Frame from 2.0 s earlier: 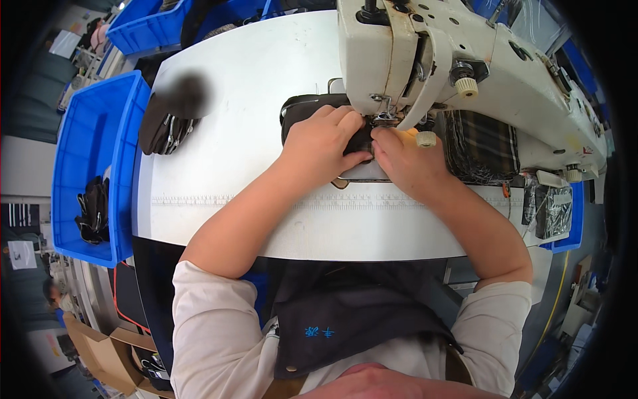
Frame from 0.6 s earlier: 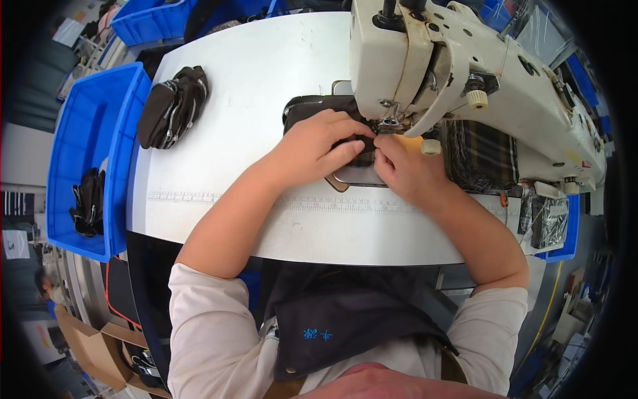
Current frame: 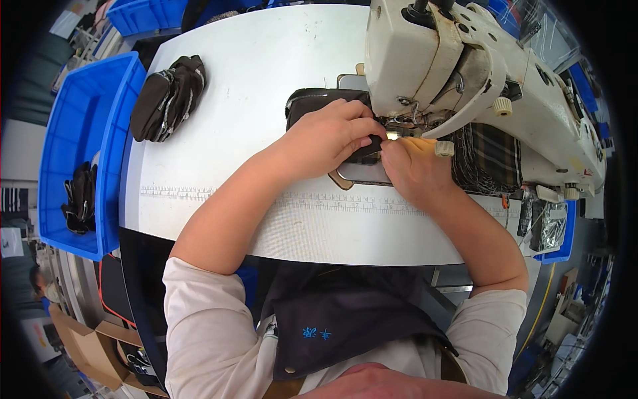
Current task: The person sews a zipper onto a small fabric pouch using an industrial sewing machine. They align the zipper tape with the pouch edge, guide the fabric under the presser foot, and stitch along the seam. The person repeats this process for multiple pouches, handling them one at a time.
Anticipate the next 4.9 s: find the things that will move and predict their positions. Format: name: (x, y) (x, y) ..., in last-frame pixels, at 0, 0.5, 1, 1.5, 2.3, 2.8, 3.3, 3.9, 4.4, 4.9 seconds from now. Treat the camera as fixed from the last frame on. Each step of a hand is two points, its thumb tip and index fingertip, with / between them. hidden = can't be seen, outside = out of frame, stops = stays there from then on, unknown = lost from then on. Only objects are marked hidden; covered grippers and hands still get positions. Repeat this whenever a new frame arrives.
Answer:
dark fabric zipper pouch: (334, 123) (332, 122) (332, 123) (332, 124) (333, 126) (332, 118) (332, 117) (332, 115) (331, 111) (331, 109)
left hand: (365, 142)/(378, 135) (357, 141)/(365, 136) (352, 152)/(370, 145) (358, 151)/(370, 141) (364, 153)/(370, 144) (360, 144)/(370, 133) (354, 140)/(364, 134) (356, 138)/(365, 133) (358, 134)/(368, 128) (360, 129)/(366, 126)
right hand: (386, 154)/(393, 157) (387, 174)/(388, 170) (389, 183)/(382, 172) (385, 183)/(376, 166) (385, 187)/(371, 165) (389, 178)/(373, 153) (387, 177)/(372, 153) (387, 174)/(371, 148) (385, 169)/(371, 144) (383, 171)/(366, 145)

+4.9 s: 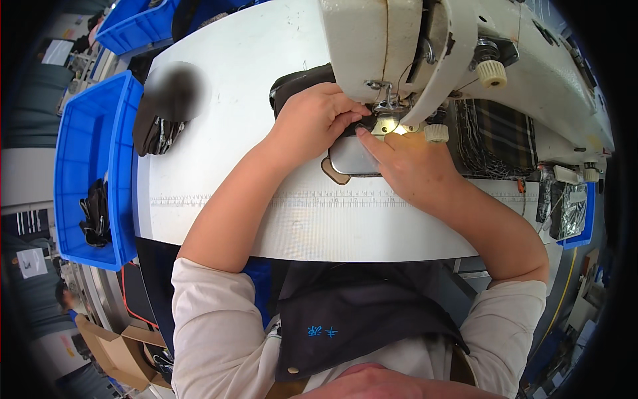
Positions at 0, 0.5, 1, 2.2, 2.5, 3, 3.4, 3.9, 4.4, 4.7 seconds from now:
dark fabric zipper pouch: (323, 101) (320, 102) (318, 109) (318, 120) (319, 121) (319, 116) (319, 120) (320, 130) (323, 132) (328, 132)
left hand: (356, 118)/(362, 114) (358, 116)/(359, 112) (356, 152)/(351, 124) (346, 143)/(355, 130) (344, 151)/(364, 126) (347, 150)/(365, 131) (357, 145)/(369, 124) (358, 144)/(364, 123) (364, 146)/(364, 124) (360, 161)/(363, 123)
right hand: (386, 159)/(364, 134) (385, 158)/(368, 131) (386, 154)/(371, 130) (386, 162)/(366, 142) (384, 164)/(366, 143) (386, 162)/(367, 144) (385, 163)/(373, 146) (388, 165)/(378, 149) (393, 163)/(382, 146) (396, 161)/(383, 142)

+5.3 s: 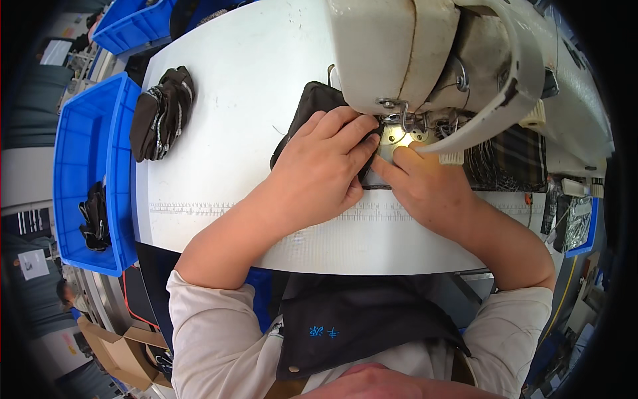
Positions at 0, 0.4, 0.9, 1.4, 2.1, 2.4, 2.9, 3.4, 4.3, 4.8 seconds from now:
dark fabric zipper pouch: (325, 137) (330, 144) (336, 143) (337, 142) (337, 144) (338, 146) (338, 137) (339, 125) stops
left hand: (350, 172)/(369, 135) (360, 179)/(372, 142) (363, 191)/(376, 139) (348, 167)/(366, 149) (357, 170)/(368, 155) (355, 170)/(370, 159) (357, 163)/(374, 149) (363, 149)/(374, 125) (362, 148)/(379, 139) (352, 156)/(367, 144)
right hand: (399, 180)/(383, 165) (406, 177)/(392, 166) (406, 179)/(392, 163) (384, 213)/(371, 185) (388, 215)/(377, 187) (391, 215)/(379, 187) (390, 204)/(379, 179) (388, 189)/(379, 167) stops

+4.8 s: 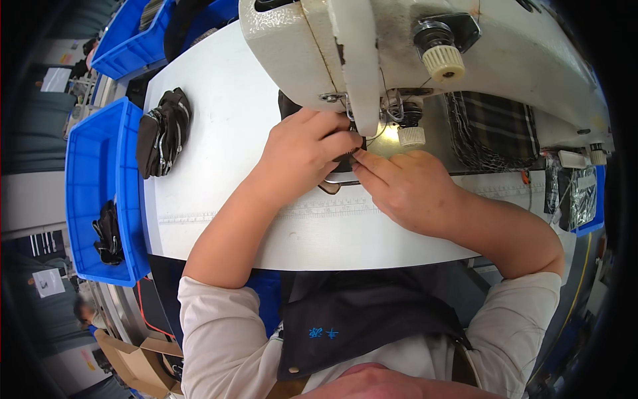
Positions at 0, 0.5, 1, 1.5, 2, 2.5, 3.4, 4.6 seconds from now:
dark fabric zipper pouch: (322, 130) (322, 132) (321, 125) (320, 117) (320, 118) (311, 117) stops
left hand: (338, 155)/(351, 142) (348, 168)/(354, 156) (352, 163)/(356, 153) (347, 157)/(355, 143) (344, 156)/(355, 143) (347, 144)/(358, 127) (345, 148)/(358, 129) (336, 120)/(353, 115)
right hand: (378, 186)/(365, 168) (377, 193)/(368, 178) (380, 189)/(372, 174) (377, 185)/(363, 166) (374, 184)/(363, 166) (377, 178)/(365, 155) (373, 180)/(360, 157) (366, 195)/(342, 168)

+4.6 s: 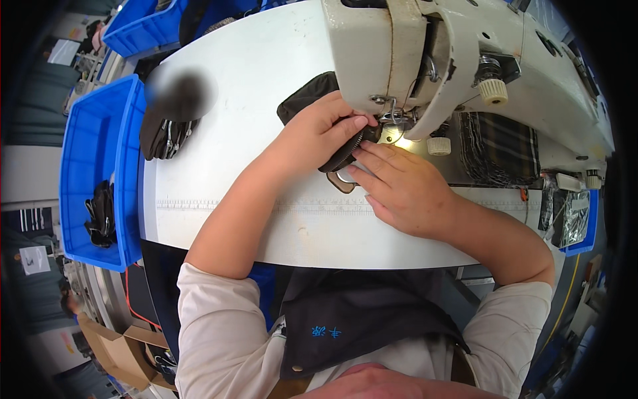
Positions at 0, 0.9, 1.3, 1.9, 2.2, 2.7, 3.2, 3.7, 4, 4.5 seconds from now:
dark fabric zipper pouch: (329, 121) (330, 123) (330, 128) (329, 121) (328, 113) (333, 106) (335, 103) (336, 102) (337, 103) (334, 108)
left hand: (356, 122)/(371, 119) (337, 136)/(340, 114) (339, 134)/(352, 108) (346, 169)/(358, 156) (349, 148)/(364, 128) (347, 144)/(360, 124) (354, 131)/(363, 120) (359, 129)/(363, 121) (356, 135)/(367, 127) (352, 144)/(366, 133)
right hand: (375, 197)/(356, 170) (372, 198)/(356, 171) (378, 192)/(361, 171) (380, 191)/(357, 166) (379, 186)/(360, 157) (371, 196)/(363, 158) (368, 191)/(368, 158) (363, 188)/(363, 153) (359, 198)/(353, 161) (361, 203)/(357, 165)

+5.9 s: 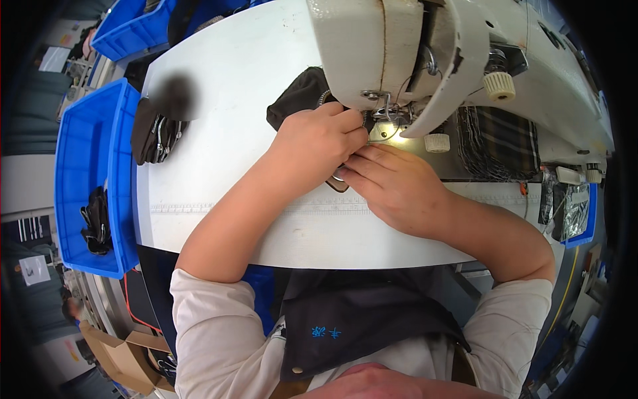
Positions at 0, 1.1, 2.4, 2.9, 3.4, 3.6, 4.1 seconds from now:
dark fabric zipper pouch: (319, 118) (323, 137) stops
left hand: (345, 146)/(351, 140) (346, 163)/(367, 141) (356, 163)/(363, 148) (357, 165)/(361, 156) (352, 166)/(364, 153) (356, 167)/(368, 151) (359, 165)/(367, 150)
right hand: (365, 191)/(347, 171) (376, 200)/(365, 182) (380, 202)/(367, 183) (380, 203)/(370, 183) stops

